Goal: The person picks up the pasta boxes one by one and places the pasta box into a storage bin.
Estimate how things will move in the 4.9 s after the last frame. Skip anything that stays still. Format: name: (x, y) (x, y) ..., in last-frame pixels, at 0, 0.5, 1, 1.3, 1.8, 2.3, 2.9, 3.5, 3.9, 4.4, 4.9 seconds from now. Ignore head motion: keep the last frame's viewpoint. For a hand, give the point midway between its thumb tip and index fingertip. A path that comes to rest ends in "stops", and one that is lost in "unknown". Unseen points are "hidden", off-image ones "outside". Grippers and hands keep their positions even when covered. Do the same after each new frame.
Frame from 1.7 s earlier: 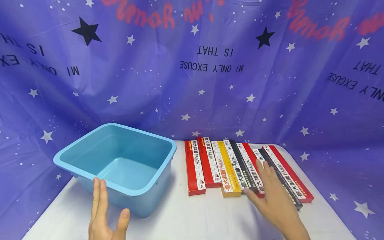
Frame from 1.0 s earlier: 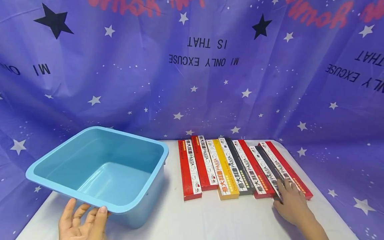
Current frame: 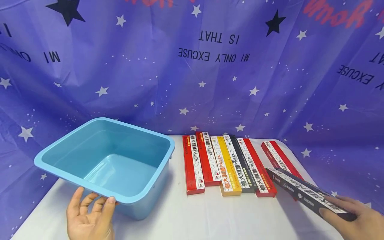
black pasta box: (266, 168) (238, 136) (146, 141) (131, 146) (128, 158) (125, 173) stops
red pasta box: (256, 166) (256, 166) (256, 166) (256, 166) (256, 166) (256, 166) (256, 166) (256, 166) (258, 170) (279, 174) (254, 145)

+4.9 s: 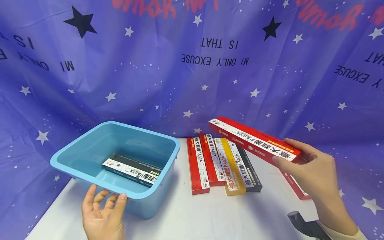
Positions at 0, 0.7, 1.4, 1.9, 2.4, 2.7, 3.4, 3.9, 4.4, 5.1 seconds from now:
red pasta box: (254, 141) (139, 161) (128, 173) (121, 179) stops
black pasta box: (246, 168) (246, 168) (246, 168) (246, 168) (246, 168) (246, 168) (250, 176) (265, 177) (264, 159) (196, 133)
right hand: (281, 150) (164, 158) (130, 171) (150, 156) (218, 148) (241, 164) (257, 198) (283, 187) (281, 163) (222, 138)

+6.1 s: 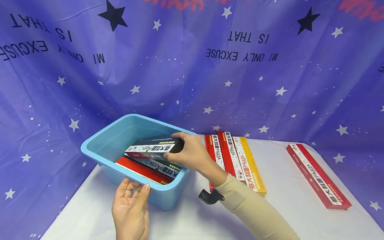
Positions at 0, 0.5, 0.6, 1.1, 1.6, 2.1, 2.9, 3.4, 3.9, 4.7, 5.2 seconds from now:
black pasta box: (154, 148) (153, 158) stops
yellow pasta box: (249, 165) (249, 165) (249, 165) (249, 165) (247, 159) (251, 165) (277, 175) (287, 167) (242, 139) (144, 158) (141, 169)
right hand: (167, 145) (174, 145) (181, 146) (228, 152) (243, 178) (258, 186) (296, 186) (314, 177) (276, 147) (161, 153) (156, 160)

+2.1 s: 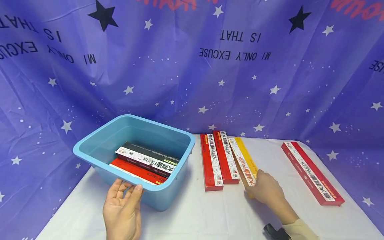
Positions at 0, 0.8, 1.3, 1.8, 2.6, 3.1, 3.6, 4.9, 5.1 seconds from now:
yellow pasta box: (245, 164) (270, 174) (279, 166) (233, 138) (136, 158) (133, 170) (137, 168) stops
red pasta box: (226, 157) (226, 157) (226, 157) (226, 157) (226, 157) (226, 157) (226, 157) (253, 173) (263, 176)
right hand: (252, 185) (289, 184) (305, 174) (267, 146) (153, 153) (149, 160) (212, 144) (272, 193) (285, 186)

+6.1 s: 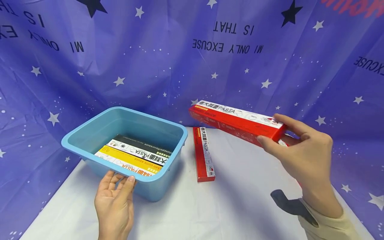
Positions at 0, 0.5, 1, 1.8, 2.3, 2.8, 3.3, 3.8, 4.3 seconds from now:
red pasta box: (236, 123) (159, 127) (139, 138) (149, 144) stops
red pasta box: (203, 154) (203, 154) (203, 154) (202, 149) (212, 153) (233, 160) (257, 162) (234, 132) (159, 137)
right hand: (265, 129) (179, 123) (161, 136) (202, 172) (227, 169) (252, 160) (289, 159) (270, 134) (190, 133)

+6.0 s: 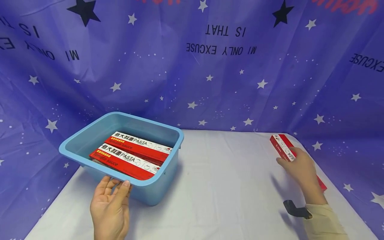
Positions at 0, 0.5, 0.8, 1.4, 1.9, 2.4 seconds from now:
red pasta box: (290, 153) (295, 161) (281, 167) (272, 177) (262, 148) hidden
right hand: (285, 154) (301, 177) (292, 183) (286, 180) (287, 150) unknown

